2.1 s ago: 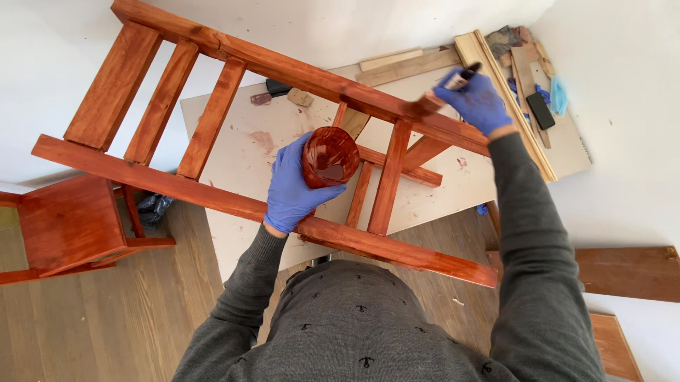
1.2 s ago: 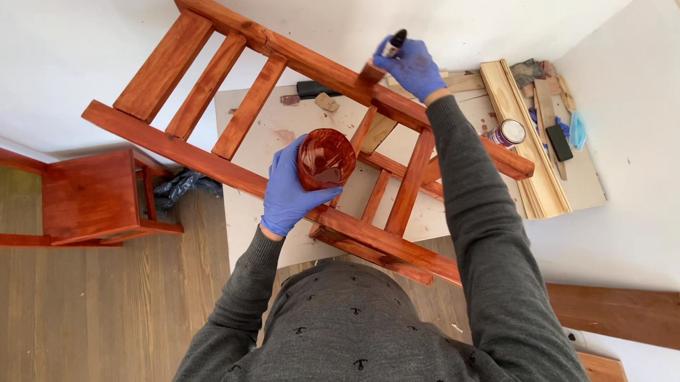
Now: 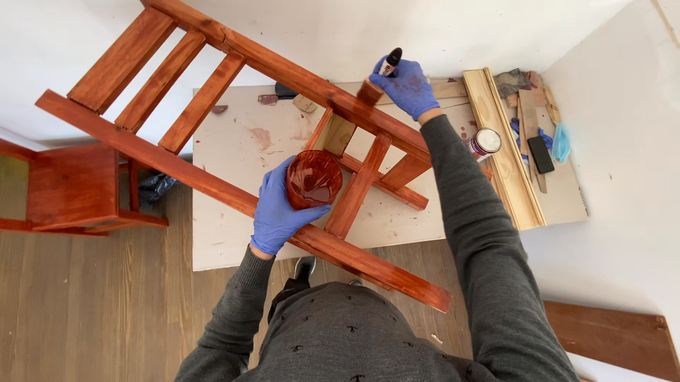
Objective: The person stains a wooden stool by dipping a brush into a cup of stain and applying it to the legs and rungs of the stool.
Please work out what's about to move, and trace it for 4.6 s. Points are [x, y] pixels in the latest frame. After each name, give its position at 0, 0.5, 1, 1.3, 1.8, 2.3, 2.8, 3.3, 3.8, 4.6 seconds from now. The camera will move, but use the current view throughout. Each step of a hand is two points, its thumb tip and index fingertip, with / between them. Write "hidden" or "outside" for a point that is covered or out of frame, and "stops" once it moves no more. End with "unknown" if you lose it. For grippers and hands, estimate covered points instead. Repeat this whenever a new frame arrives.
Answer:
plastic cup of red stain: [314, 179] [323, 173] [336, 166] [335, 166] [309, 158] [312, 162] [306, 163] [305, 166] [338, 169] [387, 198]
paintbrush with white and black handle: [379, 76] [388, 82] [491, 140] [493, 151] [379, 81] [481, 147] [437, 121] [418, 107] [515, 162] [512, 158]
left hand: [327, 208]/[297, 156] [335, 203]/[307, 148] [343, 202]/[325, 142] [339, 197]/[327, 139] [314, 189]/[297, 134] [314, 193]/[303, 137] [309, 194]/[297, 139] [308, 196]/[295, 140] [343, 202]/[330, 144] [396, 234]/[375, 174]
right hand: [370, 74]/[377, 78] [378, 78]/[385, 85] [479, 143]/[481, 141] [485, 146]/[491, 150] [364, 78]/[372, 87] [466, 139]/[476, 149] [427, 117]/[436, 129] [407, 103]/[413, 107] [505, 157]/[510, 158] [503, 155]/[507, 154]

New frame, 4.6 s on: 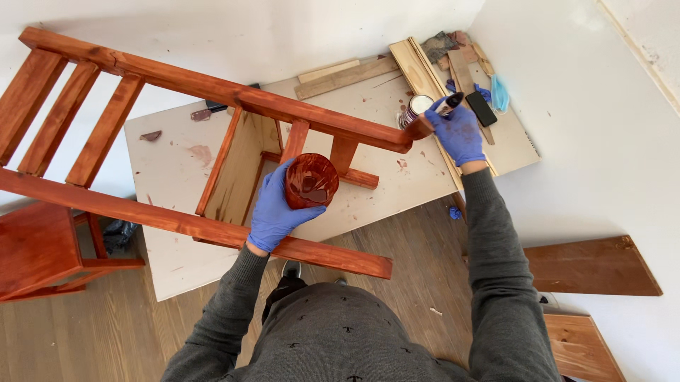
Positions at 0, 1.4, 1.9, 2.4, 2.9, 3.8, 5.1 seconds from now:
plastic cup of red stain: [311, 181] [281, 174] [231, 172] [207, 169] [186, 172] [241, 197] [402, 256]
paintbrush with white and black handle: [433, 116] [368, 99] [426, 109] [273, 73] [284, 72] [434, 137] [537, 303]
left hand: [327, 214]/[296, 161] [292, 206]/[261, 152] [235, 200]/[210, 148] [201, 197]/[182, 143] [181, 202]/[154, 149] [229, 228]/[221, 171] [409, 299]/[393, 231]
right hand: [424, 114]/[429, 112] [357, 95]/[363, 95] [413, 103]/[424, 106] [256, 66]/[282, 78] [282, 76]/[275, 69] [424, 127]/[435, 135] [566, 332]/[562, 312]

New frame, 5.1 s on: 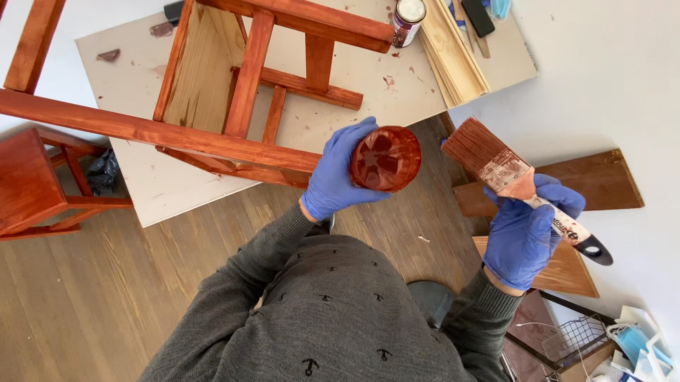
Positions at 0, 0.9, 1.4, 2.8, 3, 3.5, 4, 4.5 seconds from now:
plastic cup of red stain: [386, 159] [471, 116] [478, 100] [423, 64] stops
paintbrush with white and black handle: [521, 187] [577, 108] [601, 86] [432, 56] [425, 58] [424, 62] [440, 52] [440, 52]
left hand: [391, 198]/[375, 127] [481, 150]/[449, 88] [489, 129]/[456, 87] [437, 73]/[405, 58] [435, 72]/[396, 67] [436, 134]/[401, 146] [437, 181]/[420, 197] [408, 239]/[397, 249]
right hand: [547, 209]/[545, 195] [603, 123]/[595, 116] [612, 96]/[614, 96] [445, 67]/[444, 56] [436, 69]/[434, 59] [433, 71]/[432, 59] [451, 50]/[455, 26] [411, 174]/[402, 171]

